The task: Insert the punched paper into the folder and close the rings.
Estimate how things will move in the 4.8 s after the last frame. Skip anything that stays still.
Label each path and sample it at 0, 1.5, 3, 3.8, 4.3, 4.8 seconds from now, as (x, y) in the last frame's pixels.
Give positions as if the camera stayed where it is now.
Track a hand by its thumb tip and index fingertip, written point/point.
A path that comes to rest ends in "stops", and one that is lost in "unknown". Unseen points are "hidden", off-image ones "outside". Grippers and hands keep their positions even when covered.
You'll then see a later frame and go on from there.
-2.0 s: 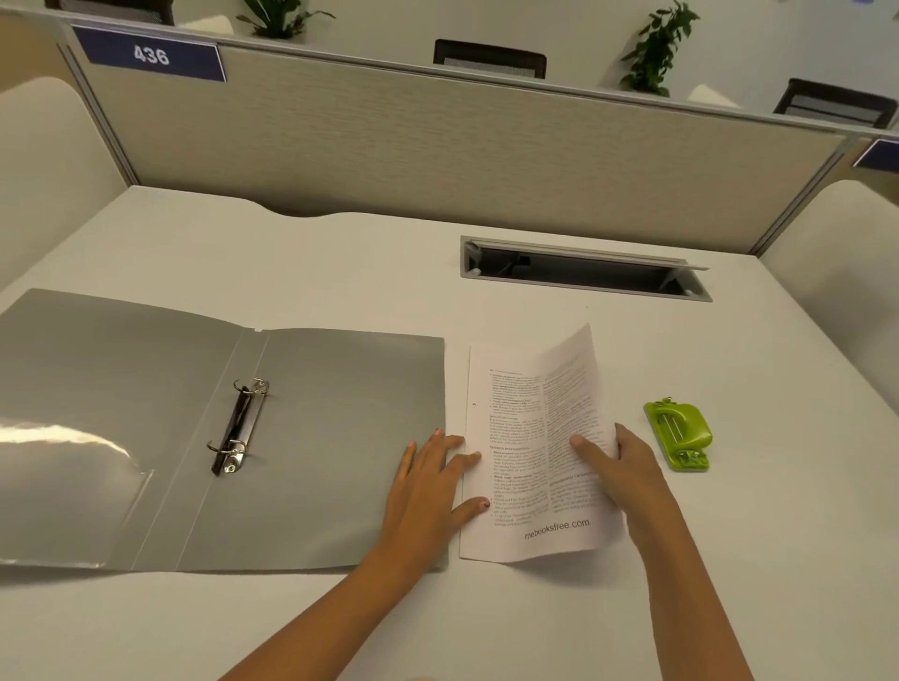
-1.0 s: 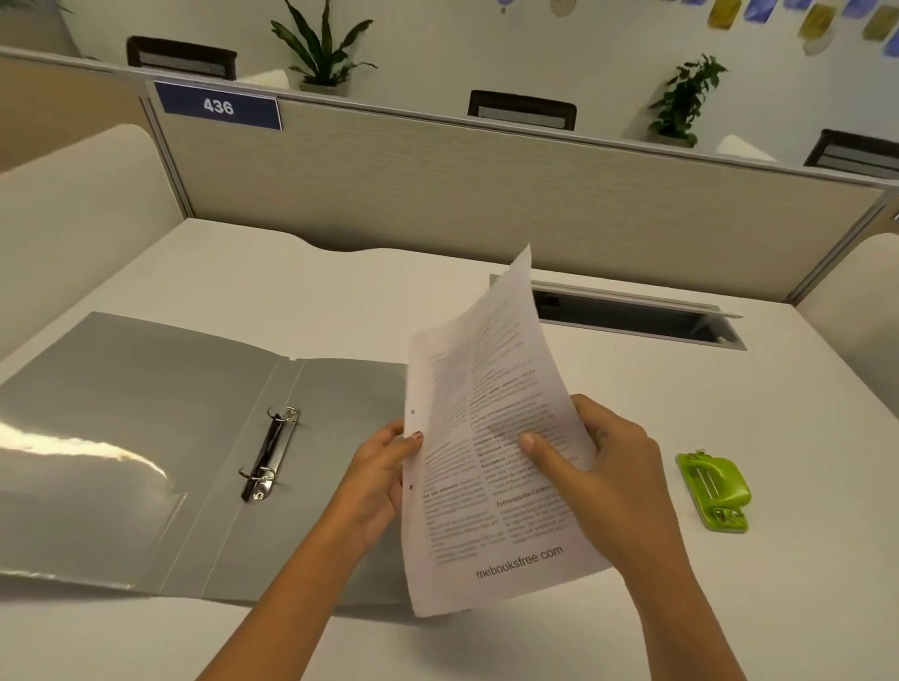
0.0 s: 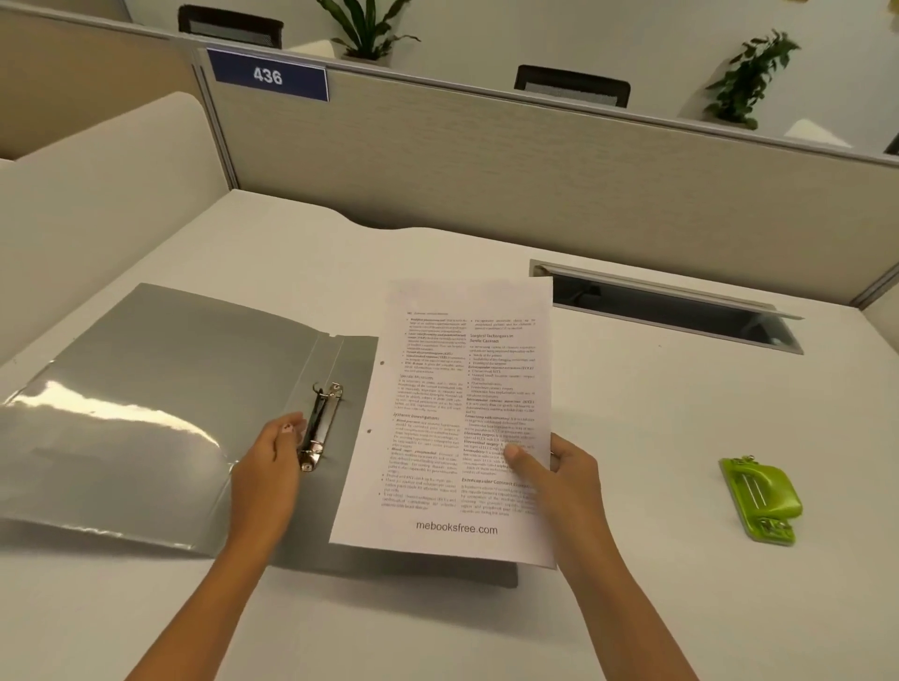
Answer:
punched printed paper sheets: (457, 418) (486, 455) (490, 454) (491, 453) (485, 466) (485, 466)
left hand: (286, 426)/(303, 411) (411, 402)/(407, 410) (402, 468)/(400, 471) (404, 472)/(402, 480) (379, 456)/(375, 439) (390, 474)/(384, 455)
right hand: (505, 445)/(511, 433) (534, 465)/(540, 451) (539, 465)/(544, 453) (539, 449)/(545, 436) (561, 484)/(586, 459) (414, 455)/(430, 405)

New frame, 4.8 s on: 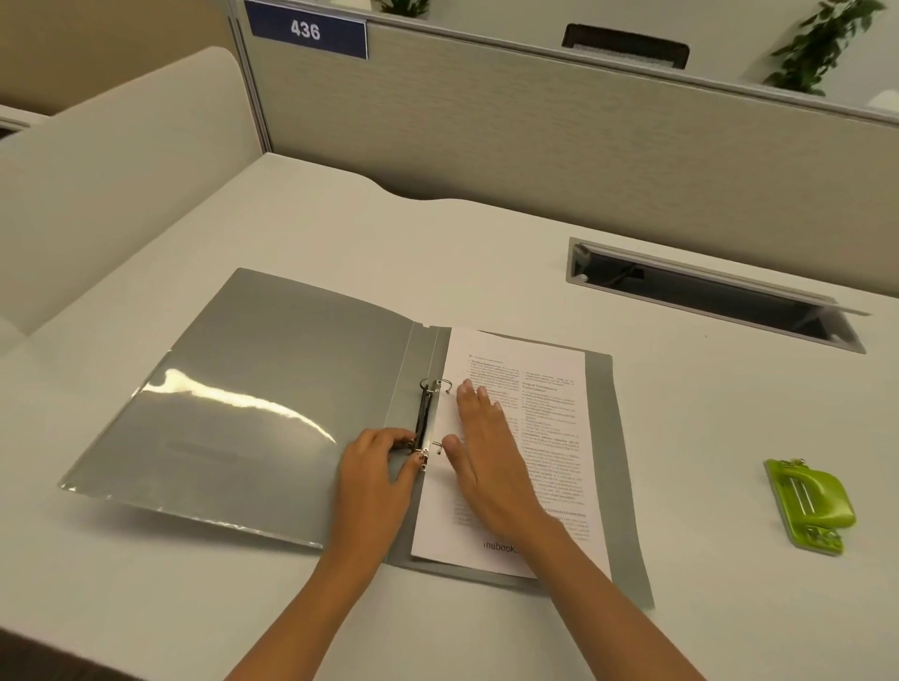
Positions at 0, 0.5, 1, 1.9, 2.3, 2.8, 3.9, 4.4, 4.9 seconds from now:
left hand: (420, 452)/(415, 432) (402, 454)/(410, 436) (401, 444)/(406, 445) (398, 435)/(410, 434) (405, 436)/(416, 436) (428, 417)/(420, 417) (431, 417)/(442, 393) (439, 471)/(437, 407) (439, 460)/(434, 425)
right hand: (446, 435)/(463, 385) (520, 442)/(548, 399) (477, 437)/(474, 430) (444, 452)/(446, 455) (441, 447)/(445, 454) (449, 446)/(449, 451) (444, 441)/(462, 414) (427, 469)/(462, 373) (430, 452)/(453, 364)

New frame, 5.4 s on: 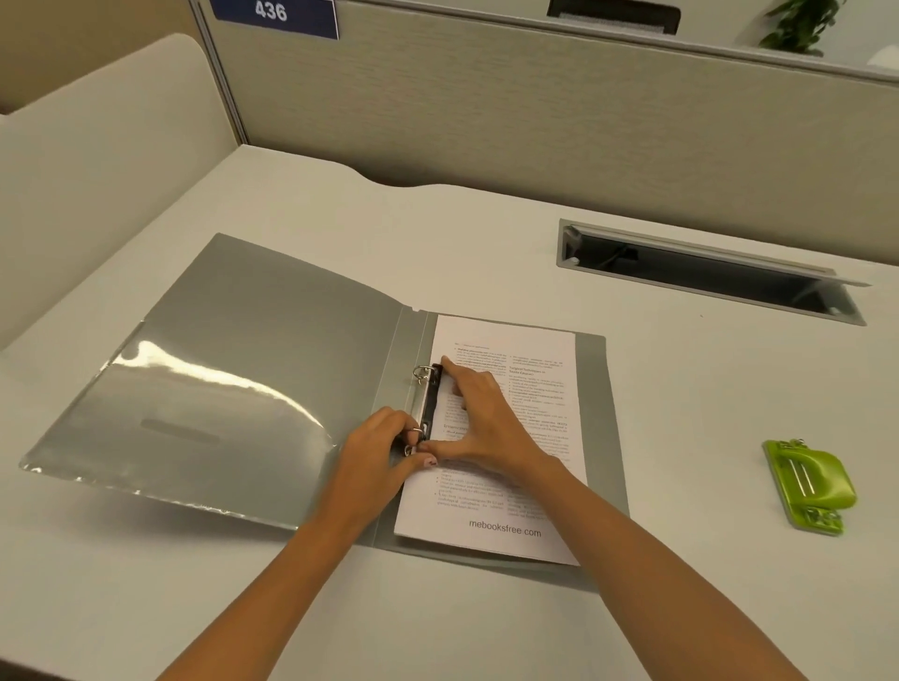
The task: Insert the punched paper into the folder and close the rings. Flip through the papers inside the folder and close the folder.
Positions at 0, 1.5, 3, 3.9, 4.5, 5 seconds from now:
punched printed paper sheets: (500, 435) (500, 435) (480, 433) (447, 428) (451, 430) (456, 429)
left hand: (433, 457)/(417, 443) (433, 459)/(414, 399) (407, 336)/(413, 340) (326, 366)/(337, 370) (335, 354)/(351, 315) (378, 331)/(366, 348)
right hand: (419, 446)/(445, 359) (542, 461)/(576, 430) (382, 384)/(382, 375) (563, 476)/(589, 475) (494, 385)/(503, 389) (343, 389)/(344, 385)

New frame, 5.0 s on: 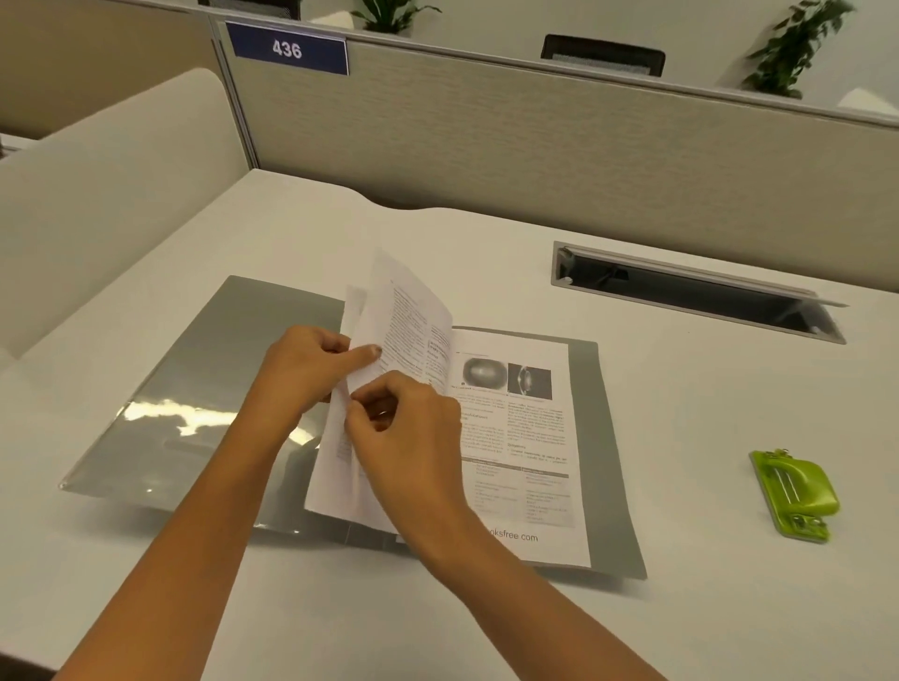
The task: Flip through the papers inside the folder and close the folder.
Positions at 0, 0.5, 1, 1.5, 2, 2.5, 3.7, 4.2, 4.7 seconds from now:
punched printed paper sheets: (457, 428) (442, 429) (442, 428) (384, 412) (371, 406) (371, 418) (475, 431) (506, 444) (501, 443)
left hand: (384, 339)/(371, 355) (347, 347)/(338, 360) (353, 347)/(340, 363) (357, 332)/(360, 353) (356, 355)/(353, 375) (338, 361)/(338, 381) (507, 374)/(496, 323) (508, 423)/(500, 381) (512, 480)/(491, 410)
right hand: (352, 389)/(352, 386) (515, 469)/(561, 451) (556, 432)/(567, 430) (394, 377)/(393, 364) (348, 389)/(350, 376) (469, 444)/(507, 400) (556, 423)/(530, 409) (567, 430)/(555, 416) (603, 443)/(602, 439)

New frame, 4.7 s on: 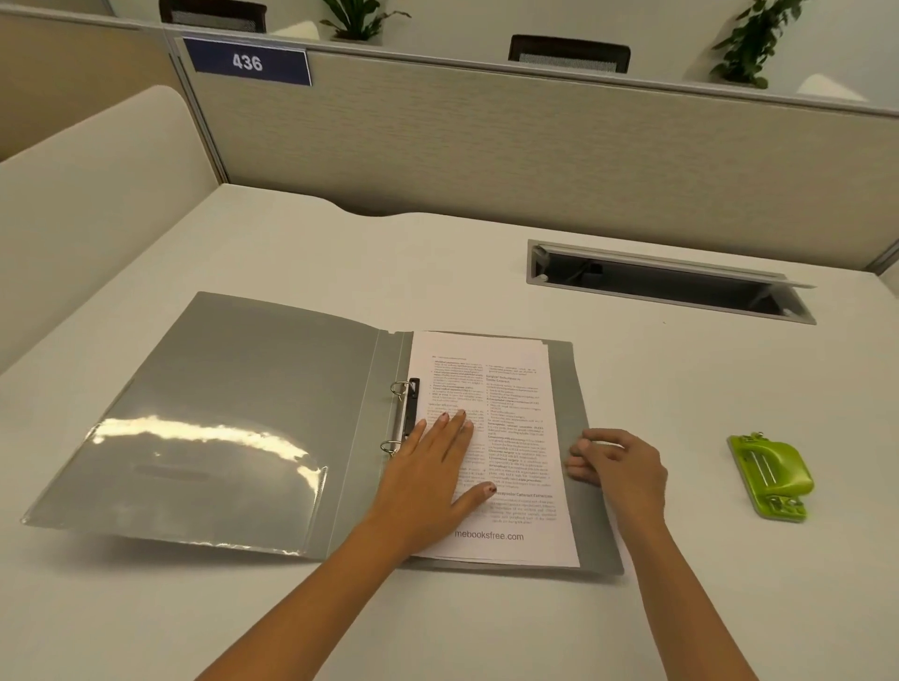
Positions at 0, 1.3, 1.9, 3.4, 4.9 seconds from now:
grey ring binder folder: (355, 435) (355, 435) (355, 435) (342, 462) (491, 450)
left hand: (491, 482)/(469, 413) (485, 458)/(472, 403) (483, 451)/(473, 404) (217, 508)/(206, 500) (505, 512)/(505, 445)
right hand: (582, 439)/(581, 434) (529, 421)/(526, 387) (502, 438)/(532, 400) (501, 439)/(531, 403) (622, 423)/(578, 436)

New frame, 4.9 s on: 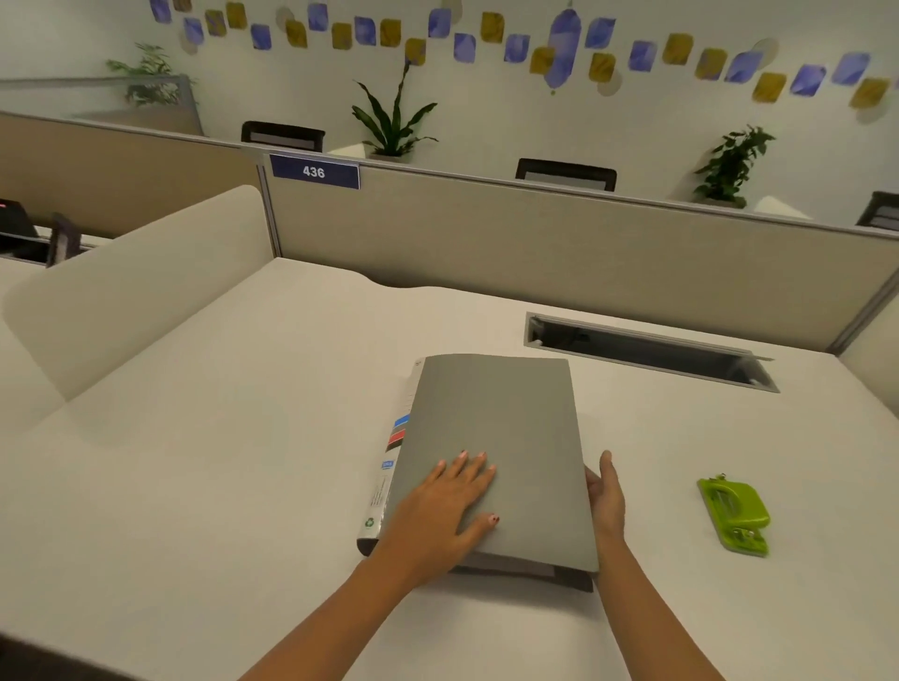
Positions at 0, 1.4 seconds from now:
left hand: (494, 511)/(496, 458) (496, 474)/(487, 433)
right hand: (596, 450)/(560, 461) (508, 475)/(535, 444)

